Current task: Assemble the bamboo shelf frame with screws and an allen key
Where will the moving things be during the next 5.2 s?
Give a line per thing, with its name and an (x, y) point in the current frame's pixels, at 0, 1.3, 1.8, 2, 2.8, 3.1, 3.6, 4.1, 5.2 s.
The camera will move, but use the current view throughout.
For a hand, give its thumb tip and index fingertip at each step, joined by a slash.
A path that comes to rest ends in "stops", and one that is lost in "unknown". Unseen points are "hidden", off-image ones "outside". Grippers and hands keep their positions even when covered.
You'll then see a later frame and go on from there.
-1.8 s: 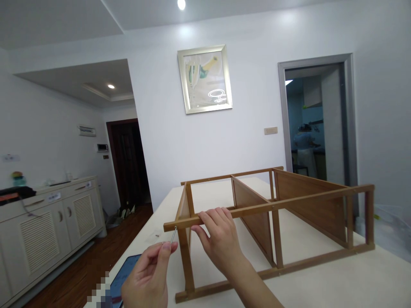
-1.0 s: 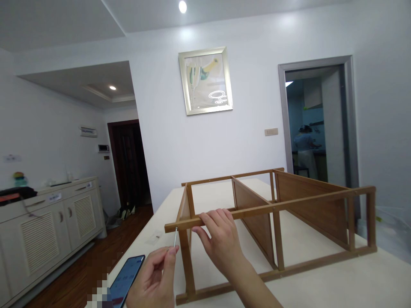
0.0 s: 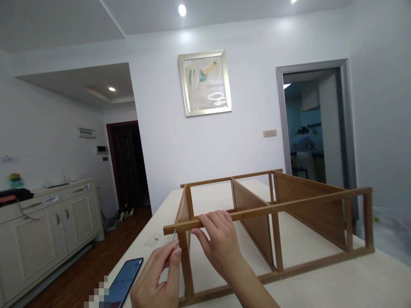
left hand: (176, 251)/(178, 242) (165, 254)/(168, 246) (165, 240)/(173, 247) (171, 237)/(172, 241) (180, 241)/(171, 244) (179, 244)/(171, 245) (168, 250)/(171, 243) (165, 243)/(175, 241) (179, 243)/(170, 242)

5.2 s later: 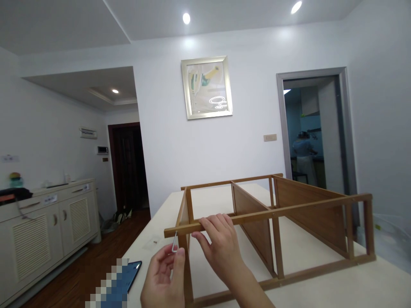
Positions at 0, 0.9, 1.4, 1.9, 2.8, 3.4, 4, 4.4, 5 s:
silver allen key: (174, 243) (172, 244) (174, 243) (176, 241) (176, 240) (174, 243) (174, 241) (170, 244) (208, 235)
left hand: (179, 246)/(169, 245) (174, 254)/(174, 242) (167, 249)/(171, 242) (168, 239)/(174, 251) (174, 239)/(177, 246) (179, 243)/(175, 261) (178, 239)/(179, 258) (173, 242)/(172, 261) (213, 243)/(214, 256)
right hand: (196, 229)/(198, 225) (197, 229)/(198, 225) (197, 229)/(199, 225) (197, 229)/(199, 225) (197, 229)/(198, 225) (196, 230)/(198, 225) (196, 230)/(198, 227) (190, 232)/(197, 231) (234, 248)/(229, 235)

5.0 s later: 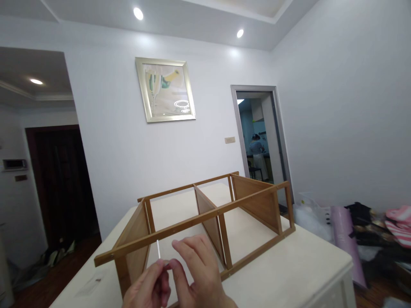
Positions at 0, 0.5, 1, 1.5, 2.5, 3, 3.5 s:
silver allen key: (159, 252) (220, 227) (225, 220) (224, 218) (222, 216) stops
left hand: (163, 259)/(165, 273) (217, 232)/(221, 255) (216, 217)/(209, 213) (215, 215)/(209, 214) (215, 213)/(209, 215) stops
right hand: (180, 260)/(173, 248) (226, 240)/(217, 241) (231, 223)/(227, 226) (231, 223)/(224, 226) (230, 228)/(221, 223) (232, 224)/(225, 224) (231, 223)/(219, 221)

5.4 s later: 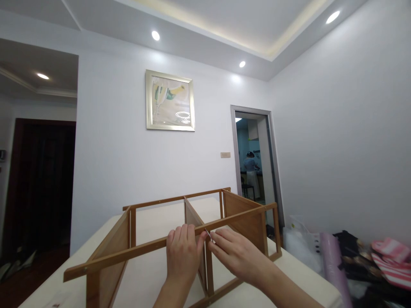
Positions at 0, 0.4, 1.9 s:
silver allen key: (210, 236) (194, 248) (265, 227)
right hand: (215, 246)/(210, 247) (206, 264)/(203, 268) (272, 232)/(266, 230)

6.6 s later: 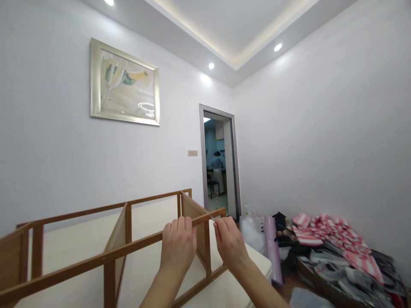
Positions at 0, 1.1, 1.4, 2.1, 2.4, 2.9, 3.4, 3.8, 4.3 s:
silver allen key: (213, 219) (202, 267) (204, 261) (205, 257) (205, 255) (165, 292) hidden hidden hidden
bamboo shelf frame: (118, 252) (118, 252) (118, 252) (118, 252) (118, 252) (118, 252) (127, 252) (130, 253) (132, 247)
left hand: (192, 226)/(190, 227) outside outside outside outside outside outside outside outside
right hand: (218, 223)/(213, 225) (204, 260)/(205, 266) (206, 254)/(206, 262) unknown

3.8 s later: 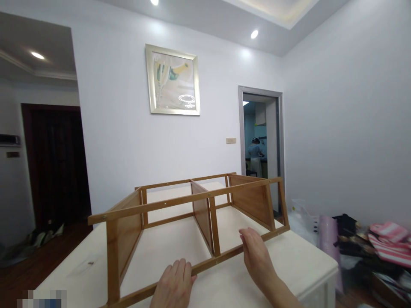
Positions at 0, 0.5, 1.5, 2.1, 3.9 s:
bamboo shelf frame: (205, 216) (204, 213) (201, 190) (202, 192) (192, 172)
left hand: (190, 269)/(190, 272) (174, 263)/(180, 263) (178, 216)/(169, 225) (179, 189)/(169, 198) (186, 170)/(183, 169)
right hand: (244, 237)/(238, 233) (277, 218)/(282, 214) (278, 190)/(285, 200) (274, 171)/(277, 176) (241, 144)/(239, 143)

